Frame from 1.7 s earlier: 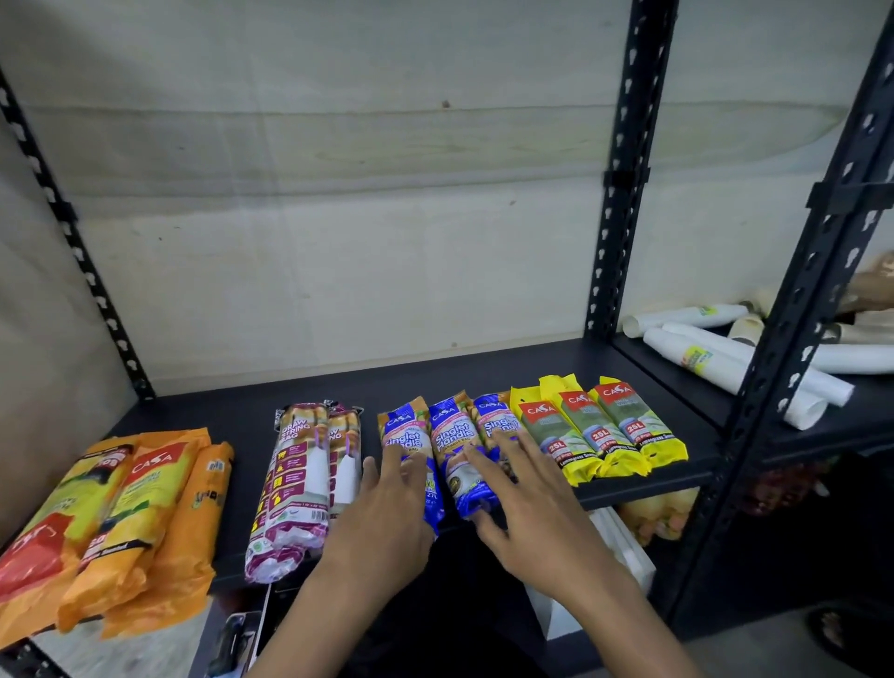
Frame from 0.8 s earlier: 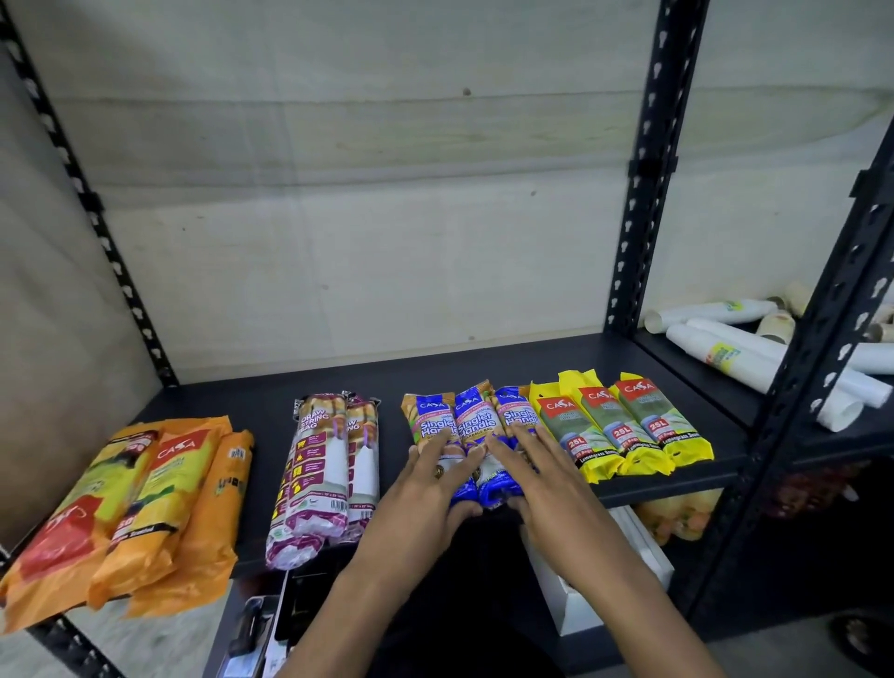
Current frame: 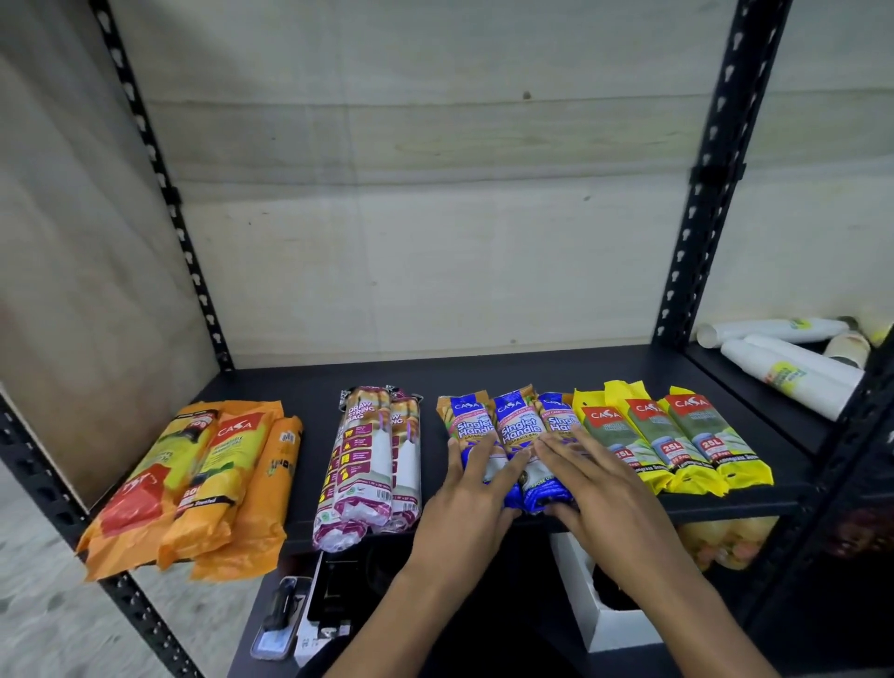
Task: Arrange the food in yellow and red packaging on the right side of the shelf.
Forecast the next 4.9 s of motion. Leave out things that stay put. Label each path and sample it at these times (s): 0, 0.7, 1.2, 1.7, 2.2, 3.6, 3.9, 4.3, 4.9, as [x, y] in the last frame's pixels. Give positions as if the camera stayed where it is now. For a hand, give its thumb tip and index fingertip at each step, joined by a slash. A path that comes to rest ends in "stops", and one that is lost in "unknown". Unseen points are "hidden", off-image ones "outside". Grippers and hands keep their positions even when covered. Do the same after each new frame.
purple and white roll pack: [365, 459] [365, 459] [366, 459] [378, 447] [439, 446] [431, 461] stops
purple and white roll pack: [335, 486] [335, 486] [331, 480] [340, 477] [347, 454] [342, 467] stops
purple and white roll pack: [405, 460] [405, 460] [405, 460] [405, 460] [382, 461] [385, 463] [387, 463] stops
blue and brown roll pack: [475, 440] [473, 440] [448, 443] stops
blue and brown roll pack: [564, 426] [562, 424] [575, 454] stops
left hand: [512, 511]/[524, 447] [512, 512]/[521, 439] [342, 516]/[325, 432] [356, 546]/[311, 442] [392, 523]/[398, 460] [366, 538]/[370, 449] [381, 548]/[371, 449] [363, 531]/[372, 448] [360, 527]/[373, 448]
right hand: [552, 525]/[543, 451] [539, 517]/[533, 442] [388, 500]/[393, 419] [358, 478]/[356, 430] [433, 487]/[422, 448] [427, 514]/[422, 440] [427, 518]/[423, 441] [417, 516]/[421, 439] [428, 528]/[429, 453]

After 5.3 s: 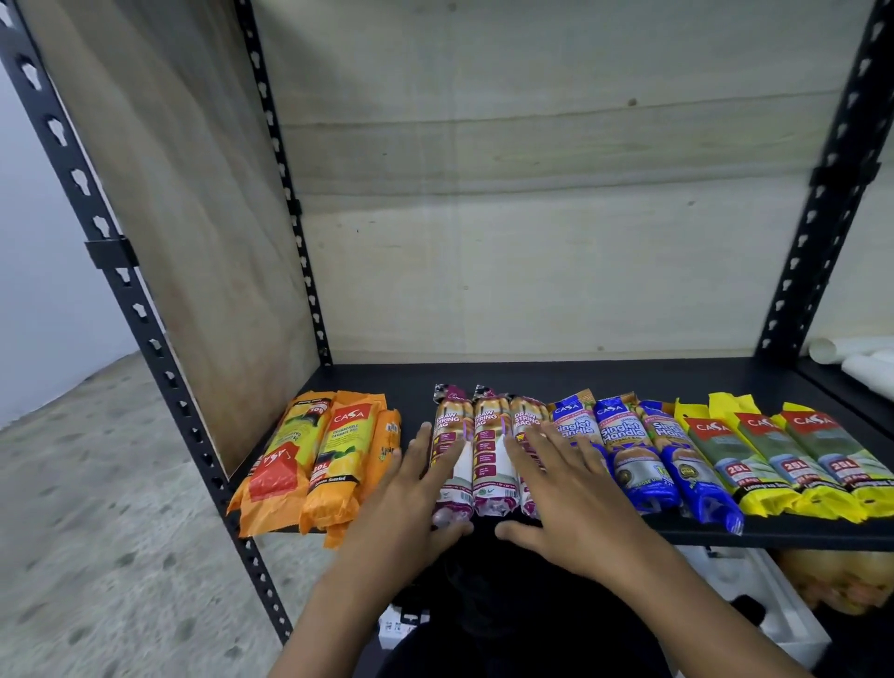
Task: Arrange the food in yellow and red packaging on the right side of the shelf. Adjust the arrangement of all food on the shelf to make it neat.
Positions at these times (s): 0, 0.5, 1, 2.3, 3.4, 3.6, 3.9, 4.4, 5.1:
orange garbage bag pack with reversed label: [285, 459] [285, 459] [284, 454] [465, 447] [411, 447] stops
orange garbage bag pack: [342, 459] [342, 459] [338, 457] [524, 438] [448, 439] stops
orange garbage bag pack: [381, 454] [381, 454] [381, 454] [381, 454] [365, 476] [369, 458] [359, 422] [392, 455] [382, 442]
orange garbage bag pack: hidden hidden hidden [276, 454] [266, 454] [264, 455] [261, 454] [248, 449] [270, 440]
left hand: [474, 518]/[463, 431] [279, 521]/[291, 428] [294, 512]/[299, 441] [476, 505]/[471, 439] [298, 499]/[305, 470] [297, 500]/[305, 470] [297, 499]/[305, 471] [297, 501]/[304, 468] [319, 486]/[316, 445]
right hand: [491, 519]/[504, 427] [332, 498]/[345, 423] [317, 516]/[319, 450] [504, 495]/[503, 408] [353, 589]/[344, 504] [379, 519]/[349, 490] [351, 394]/[346, 391] [391, 391]/[391, 387] [362, 514]/[374, 441]

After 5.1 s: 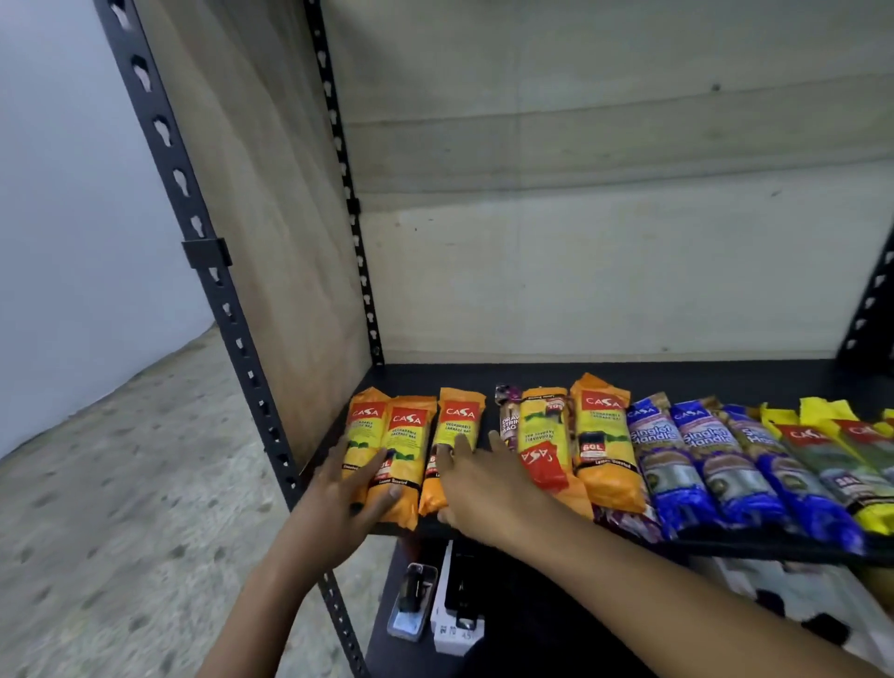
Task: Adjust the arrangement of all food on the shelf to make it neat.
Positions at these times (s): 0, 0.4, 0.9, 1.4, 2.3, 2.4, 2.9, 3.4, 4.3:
orange garbage bag pack with reversed label: [546, 450] [546, 450] [546, 450] [546, 450] [556, 446] [557, 446] [447, 428] [406, 441] [398, 449]
orange garbage bag pack: [606, 443] [606, 443] [606, 443] [606, 443] [619, 438] [619, 436] [508, 416] [456, 436] [453, 440]
orange garbage bag pack: [453, 445] [474, 452] [473, 447] [477, 446] [493, 437] stops
orange garbage bag pack: [402, 457] [428, 457] [431, 450] [433, 449] [439, 444] [439, 444] [439, 444] hidden hidden
orange garbage bag pack: [362, 442] [383, 449] [393, 435] [398, 432] [431, 429] [431, 429] [431, 429] hidden hidden
left hand: [398, 488]/[386, 446] [430, 488]/[418, 444] [430, 505]/[428, 450] [429, 516]/[428, 453] [564, 495]/[559, 426] [563, 487]/[558, 433] [448, 461]/[449, 425] [413, 482]/[418, 439] [608, 522]/[593, 448]
right hand: [439, 518]/[446, 443] [488, 551]/[453, 453] [496, 522]/[448, 453] [505, 519]/[453, 455] [600, 499]/[587, 424] [596, 491]/[588, 423] [494, 465]/[491, 408] [446, 486]/[442, 431] [636, 537]/[633, 439]

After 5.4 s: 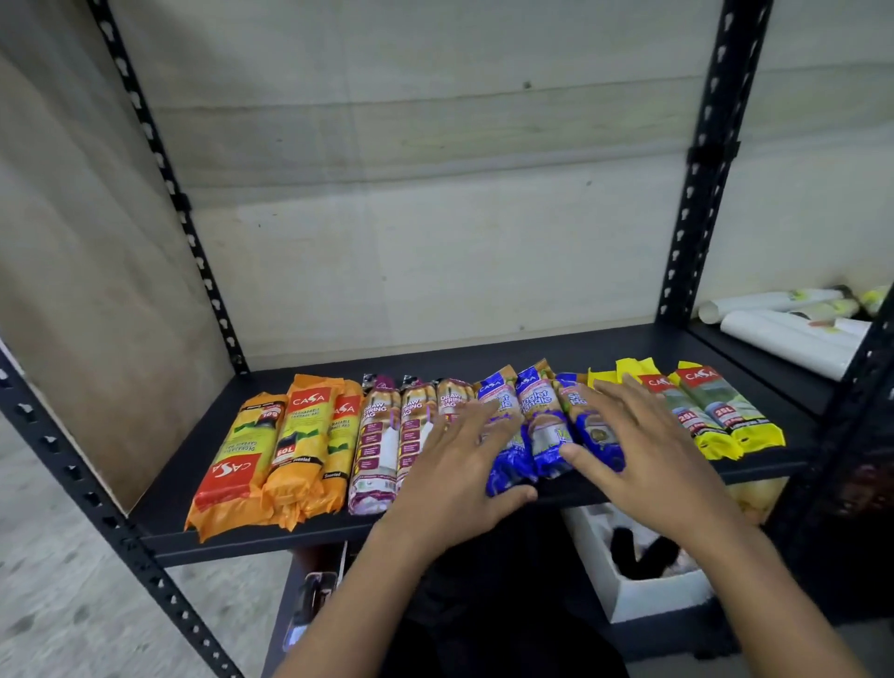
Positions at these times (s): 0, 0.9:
blue and brown roll pack: [506, 426] [514, 408]
left hand: [535, 489]/[521, 412] [561, 478]/[568, 409]
right hand: [567, 448]/[582, 385] [586, 473]/[590, 409]

